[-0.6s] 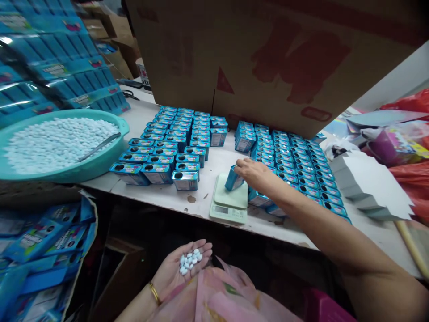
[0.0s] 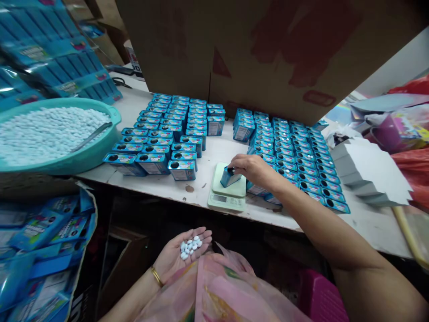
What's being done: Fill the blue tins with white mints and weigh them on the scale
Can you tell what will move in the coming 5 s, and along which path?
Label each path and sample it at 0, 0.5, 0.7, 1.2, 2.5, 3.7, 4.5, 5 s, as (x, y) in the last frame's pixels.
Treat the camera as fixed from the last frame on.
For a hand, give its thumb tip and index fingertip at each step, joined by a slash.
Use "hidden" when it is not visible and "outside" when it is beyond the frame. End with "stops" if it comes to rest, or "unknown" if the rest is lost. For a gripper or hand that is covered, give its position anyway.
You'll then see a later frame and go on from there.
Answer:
blue mint tin: (231, 175) (236, 172) (235, 172) (234, 172) (205, 184) (231, 175) (226, 155) (216, 131)
handful of white mints: (190, 247) (193, 243) (193, 240) (192, 238) (188, 202) (189, 218) (178, 221) (161, 223)
left hand: (194, 233)/(204, 229) (195, 230)/(205, 224) (194, 228)/(205, 223) (193, 228)/(203, 220) (186, 190)/(190, 187) (189, 209)/(195, 201) (178, 211)/(184, 202) (161, 213)/(166, 204)
right hand: (236, 170)/(229, 170) (250, 171)/(243, 162) (244, 174)/(237, 159) (242, 174)/(234, 160) (213, 189)/(206, 177) (261, 175)/(258, 164) (228, 152)/(224, 143) (235, 124)/(232, 121)

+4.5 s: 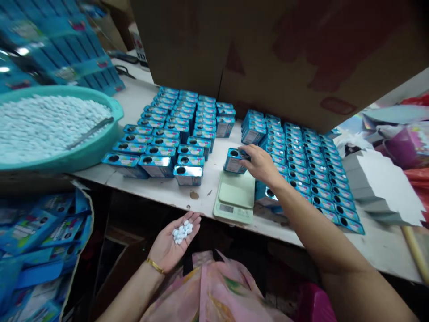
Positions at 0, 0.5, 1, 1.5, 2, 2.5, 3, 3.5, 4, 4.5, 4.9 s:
blue mint tin: (237, 161) (225, 132) stops
blue mint tin: (253, 134) (249, 131) (243, 163) (244, 188) (244, 188) (233, 184) (229, 177) (240, 175) (241, 175) (245, 175) (241, 182)
handful of white mints: (182, 232) (164, 232) (174, 240) (187, 247) (187, 243) (208, 203) (214, 195) (220, 190) (222, 191) (222, 190) (197, 212)
left hand: (183, 221)/(189, 210) (164, 222)/(169, 210) (177, 227)/(183, 216) (187, 235)/(195, 223) (187, 230)/(196, 220) (206, 190)/(215, 187) (216, 181)/(221, 177) (223, 179)/(229, 175) (225, 179)/(229, 175) (224, 179)/(226, 176) (197, 201)/(201, 198)
right hand: (242, 159)/(237, 149) (247, 128)/(244, 123) (248, 161)/(246, 160) (263, 191)/(260, 178) (256, 194)/(257, 174) (242, 195)/(231, 186) (227, 204)/(214, 201) (237, 200)/(221, 196) (239, 199)/(223, 195) (250, 189)/(235, 180) (250, 188)/(252, 174)

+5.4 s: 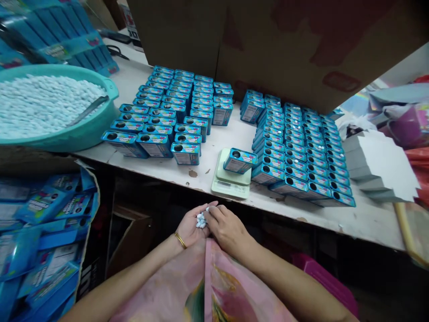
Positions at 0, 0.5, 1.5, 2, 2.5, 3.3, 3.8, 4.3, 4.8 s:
blue mint tin: (239, 161) (239, 161) (239, 161) (229, 163) (228, 168) (235, 168) (236, 170) (239, 164) (241, 161)
handful of white mints: (201, 219) (203, 218) (28, 97) hidden hidden hidden hidden hidden hidden
handful of white mints: hidden hidden hidden hidden hidden (215, 182) (216, 180) (211, 180) (193, 196)
left hand: (209, 206)/(216, 203) (210, 207)/(216, 207) (15, 85)/(27, 82) (176, 160)/(190, 157) (209, 169)/(219, 165) (219, 169)/(228, 166) (219, 168)/(226, 165) (211, 170)/(217, 166) (195, 185)/(201, 181)
right hand: (209, 224)/(204, 218) (211, 225)/(206, 219) (247, 169)/(257, 148) (243, 169)/(235, 155) (225, 192)/(211, 187) (232, 190)/(219, 185) (235, 188)/(221, 182) (247, 170)/(249, 155) (264, 169)/(274, 151)

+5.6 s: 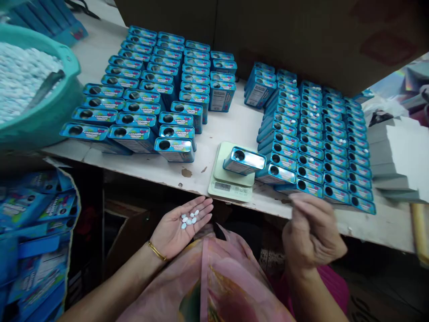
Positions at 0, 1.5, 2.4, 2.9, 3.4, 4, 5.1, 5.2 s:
blue mint tin: (244, 161) (225, 173) (240, 158) (222, 104) stops
blue mint tin: (259, 93) (259, 93) (259, 93) (259, 93) (259, 93) (259, 93) (253, 86) (251, 90)
handful of white mints: (190, 218) (191, 192) (181, 200) (181, 212) (190, 220) (197, 234) (163, 218) (163, 217)
left hand: (194, 208)/(204, 198) (189, 179)/(199, 172) (179, 189)/(188, 181) (182, 202)/(190, 193) (195, 212)/(203, 201) (202, 225)/(211, 214) (165, 210)/(170, 199) (165, 210)/(170, 198)
right hand: (292, 212)/(294, 203) (239, 183)/(227, 167) (248, 168)/(254, 150) (308, 190)/(312, 178) (250, 216)/(241, 208) (215, 238)/(207, 230) (260, 86)/(255, 84) (260, 88)/(254, 90)

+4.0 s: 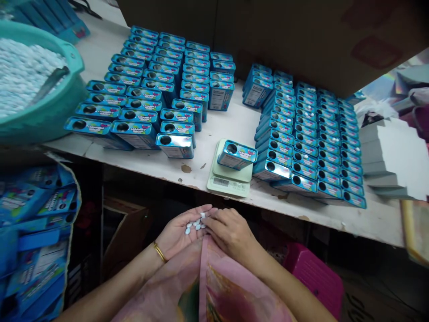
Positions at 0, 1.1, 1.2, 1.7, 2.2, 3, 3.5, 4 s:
blue mint tin: (257, 93) (250, 87) (249, 90) (228, 150) (236, 152) (236, 152) (224, 151) (220, 160)
handful of white mints: (196, 224) (162, 211) (162, 210) (172, 224) (187, 228) (193, 208) (196, 190) (199, 172)
left hand: (201, 216)/(209, 206) (165, 203)/(169, 193) (165, 203)/(169, 193) (176, 216)/(183, 202) (194, 210)/(199, 210) (194, 198)/(202, 194) unknown
right hand: (213, 228)/(206, 221) (258, 85)/(253, 83) (257, 87)/(252, 89) (243, 150)/(232, 151) (201, 229)/(193, 220) (251, 171)/(261, 148) (222, 174)/(205, 167) (231, 165)/(218, 155)

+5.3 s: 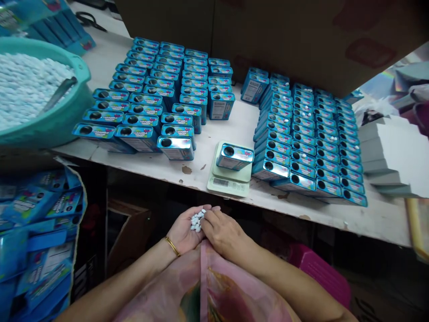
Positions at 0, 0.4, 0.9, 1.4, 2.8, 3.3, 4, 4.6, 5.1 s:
blue mint tin: (235, 157) (235, 157) (235, 157) (235, 157) (235, 157) (235, 157) (235, 157) (231, 147) (215, 111)
handful of white mints: (197, 221) (195, 220) (200, 191) (192, 199) (200, 217) (198, 219) (203, 224) (198, 221) hidden
left hand: (205, 209)/(209, 207) (202, 209)/(207, 205) (200, 181)/(206, 177) (194, 188)/(199, 184) (206, 207)/(212, 206) (204, 209)/(211, 207) (210, 214)/(220, 210) (204, 212)/(213, 208) unknown
right hand: (207, 230)/(203, 226) (202, 230)/(197, 227) (220, 185)/(213, 180) (239, 156)/(227, 153) (240, 171)/(234, 167) (248, 188)/(237, 179) (213, 228)/(209, 219) (238, 146)/(234, 130) (236, 88)/(235, 83)

